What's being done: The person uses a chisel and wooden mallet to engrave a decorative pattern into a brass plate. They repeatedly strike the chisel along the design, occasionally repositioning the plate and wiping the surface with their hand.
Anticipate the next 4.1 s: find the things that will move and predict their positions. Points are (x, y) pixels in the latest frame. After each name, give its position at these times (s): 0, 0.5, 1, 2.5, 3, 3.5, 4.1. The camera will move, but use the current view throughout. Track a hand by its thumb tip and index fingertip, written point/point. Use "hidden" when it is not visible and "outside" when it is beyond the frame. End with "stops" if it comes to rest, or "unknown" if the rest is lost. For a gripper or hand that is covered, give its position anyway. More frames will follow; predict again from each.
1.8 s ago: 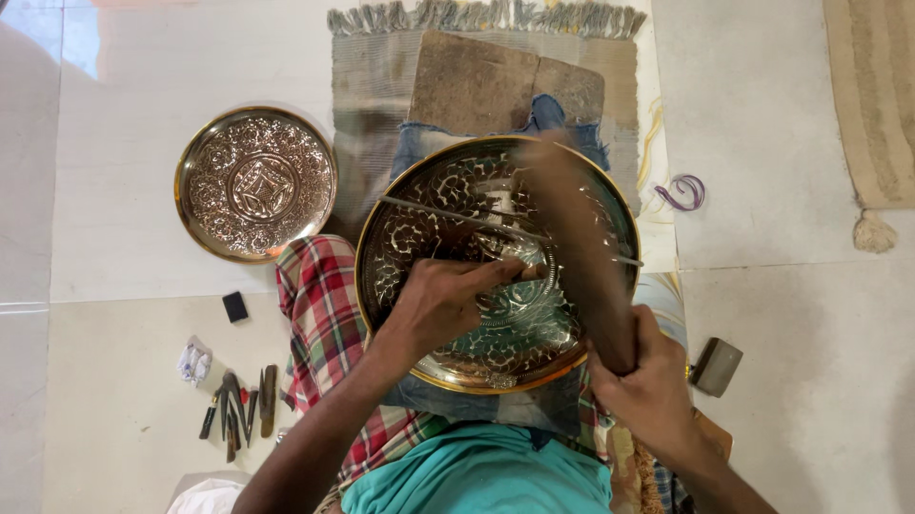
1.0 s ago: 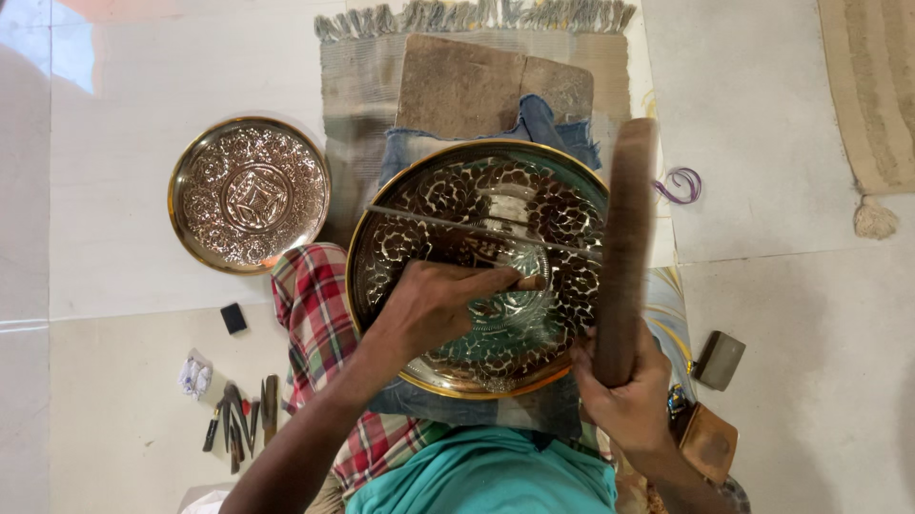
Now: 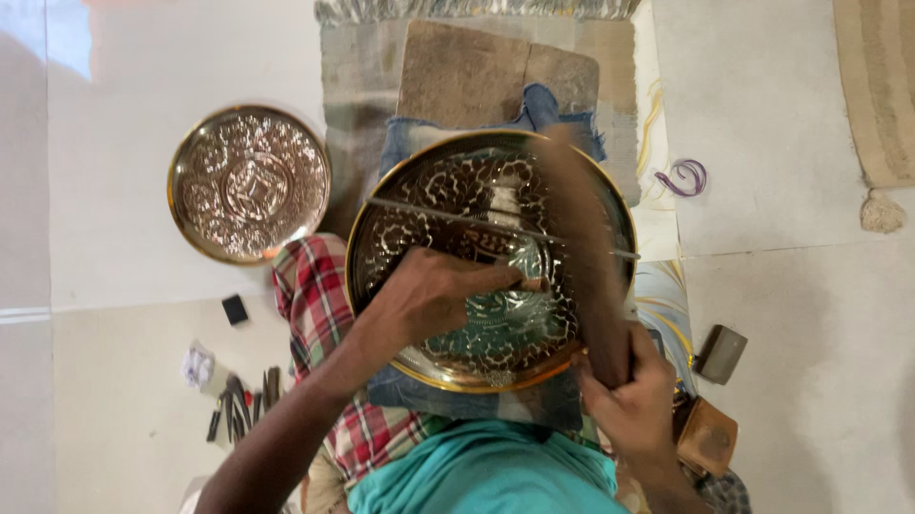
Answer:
wooden mallet: (586, 257) (559, 282) (553, 272) (686, 287) (663, 254) (713, 208) (689, 150)
small metal chisel: (529, 284) (521, 284) (518, 279) (400, 289) (280, 347) (271, 326) (311, 309)
left hand: (461, 292)/(521, 273) (454, 291)/(520, 278) (455, 292)/(513, 274) (387, 279)/(400, 277) (301, 340)/(283, 328) (291, 318)/(270, 304) (332, 303)/(317, 280)
right hand: (578, 363)/(600, 335) (579, 382)/(597, 352) (573, 375)/(588, 346) (591, 366)/(612, 348) (587, 339)/(601, 335) (625, 298)/(652, 270) (624, 254)/(644, 222)

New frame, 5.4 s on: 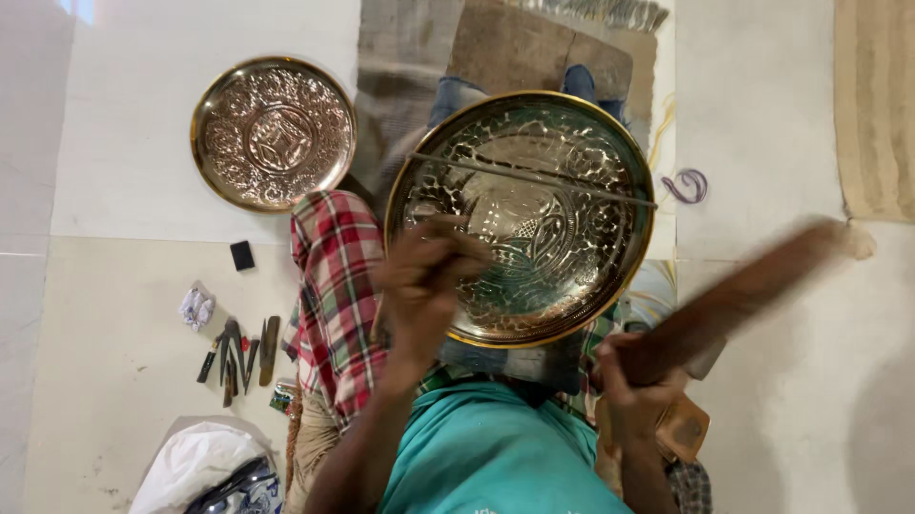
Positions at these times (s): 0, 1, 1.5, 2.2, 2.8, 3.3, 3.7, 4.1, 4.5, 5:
wooden mallet: (729, 300) (470, 218) (485, 243) (492, 245) (506, 243) (520, 207) (526, 220) (528, 234) (539, 236) (574, 223)
small metal chisel: (465, 254) hidden hidden hidden hidden (507, 269) (512, 271) (514, 273) (523, 274) (536, 269)
left hand: (456, 248)/(464, 233) (475, 289)/(487, 266) (477, 288)/(495, 271) (475, 290)/(491, 260) (479, 284)/(502, 256) (477, 286)/(498, 260) (479, 294)/(503, 259) (481, 297)/(506, 260) (480, 298)/(511, 260) (487, 298)/(519, 261)
right hand: (602, 343)/(622, 332) (615, 322)/(618, 272) (626, 316)/(618, 272) (622, 322)/(616, 276) (619, 320)/(619, 266) (611, 312)/(624, 278) (621, 317)/(630, 278) (622, 323)/(630, 284) (624, 320)/(635, 288) (624, 331)/(632, 295)

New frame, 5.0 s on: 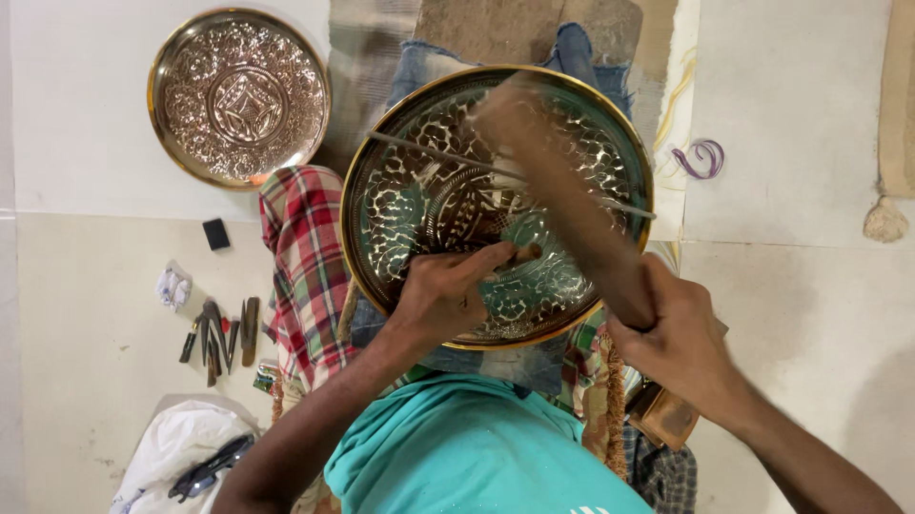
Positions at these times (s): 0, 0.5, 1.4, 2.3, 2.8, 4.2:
wooden mallet: (568, 204) (547, 229) (558, 241) (644, 248) (597, 247) (629, 248)
small metal chisel: (523, 254) (525, 260) (531, 263) (542, 265) (542, 269) (534, 268)
left hand: (472, 283)/(505, 246) (474, 283)/(515, 249) (473, 286)/(526, 248) (478, 291)/(530, 258) (486, 282)/(539, 259) (460, 283)/(528, 254)
right hand: (614, 323)/(626, 284) (609, 321)/(626, 295) (603, 330)/(619, 308) (596, 341)/(616, 326) (587, 342)/(604, 320) (565, 337)/(589, 327)

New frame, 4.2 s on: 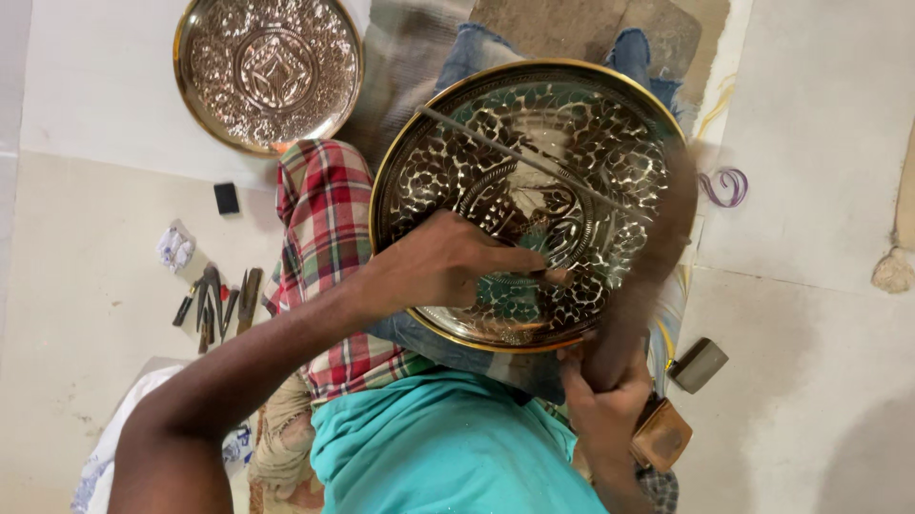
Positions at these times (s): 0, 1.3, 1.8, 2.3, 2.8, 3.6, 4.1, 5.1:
wooden mallet: (646, 267) (643, 271) (602, 253) (652, 274) (646, 265) (614, 262) (571, 252) (611, 251)
left hand: (474, 281)/(549, 260) (470, 279)/(537, 258) (469, 274)/(544, 260) (465, 270)/(542, 257) (460, 270)/(540, 257) (460, 265)/(533, 254) (455, 263)/(532, 252) (456, 256)/(540, 256)
right hand: (570, 348)/(595, 341) (564, 353)/(589, 332) (567, 354)/(586, 334) (561, 347)/(586, 330) (560, 346)/(581, 332) (551, 348)/(572, 334) (547, 346)/(570, 334) (554, 342)/(579, 327)

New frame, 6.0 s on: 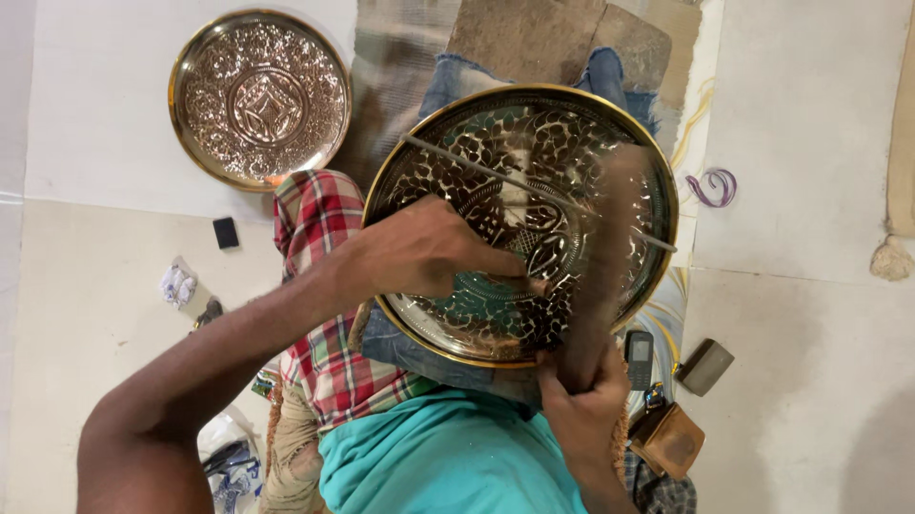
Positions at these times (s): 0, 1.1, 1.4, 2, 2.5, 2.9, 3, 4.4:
wooden mallet: (603, 267) (562, 254) (592, 254) (645, 393) (652, 357) (597, 332) (585, 329) (476, 227)
small metal chisel: (530, 284) (522, 279) (527, 278) (288, 229) (228, 253) (513, 247) (511, 250) (481, 280)
left hand: (453, 267)/(526, 266) (447, 266)/(525, 262) (456, 256)/(527, 250) (306, 234)/(306, 218) (267, 252)/(245, 235) (495, 266)/(517, 233) (490, 269)/(513, 237) (472, 281)/(494, 263)
right hand: (546, 353)/(574, 340) (540, 350)/(560, 339) (539, 357)/(564, 340) (545, 379)/(554, 379) (549, 360)/(561, 363) (532, 380)/(553, 368) (528, 385)/(550, 372) (623, 335)/(630, 285)

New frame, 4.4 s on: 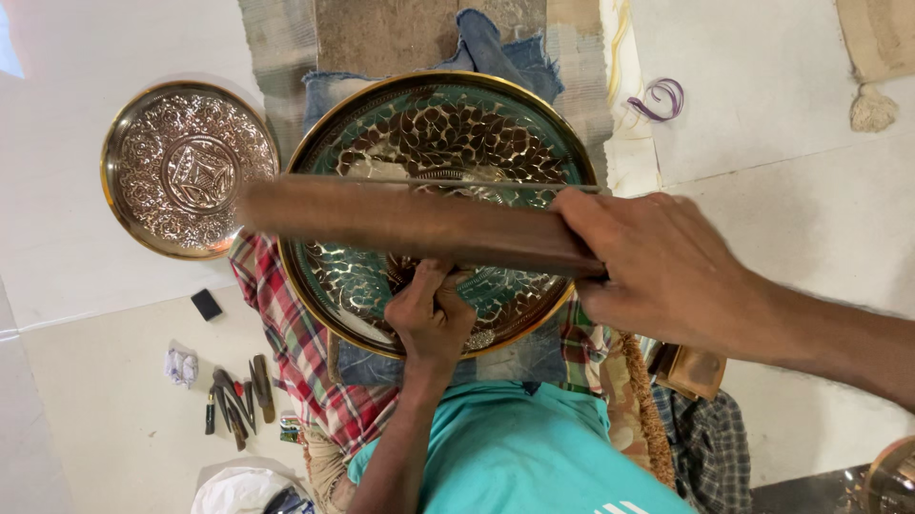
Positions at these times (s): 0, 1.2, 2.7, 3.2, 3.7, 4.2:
wooden mallet: (417, 226) (443, 203) (414, 203) (445, 230) (461, 234) (477, 239)
left hand: (441, 275)/(455, 252) (439, 281)/(447, 247) (429, 286)/(437, 254) (428, 290)/(436, 258) (427, 287)/(442, 260) (435, 291)/(449, 254)
right hand: (594, 283)/(583, 232) (600, 294)/(590, 243) (598, 291)/(582, 237) (589, 308)/(580, 245) (594, 311)/(590, 258) (601, 311)/(595, 258)

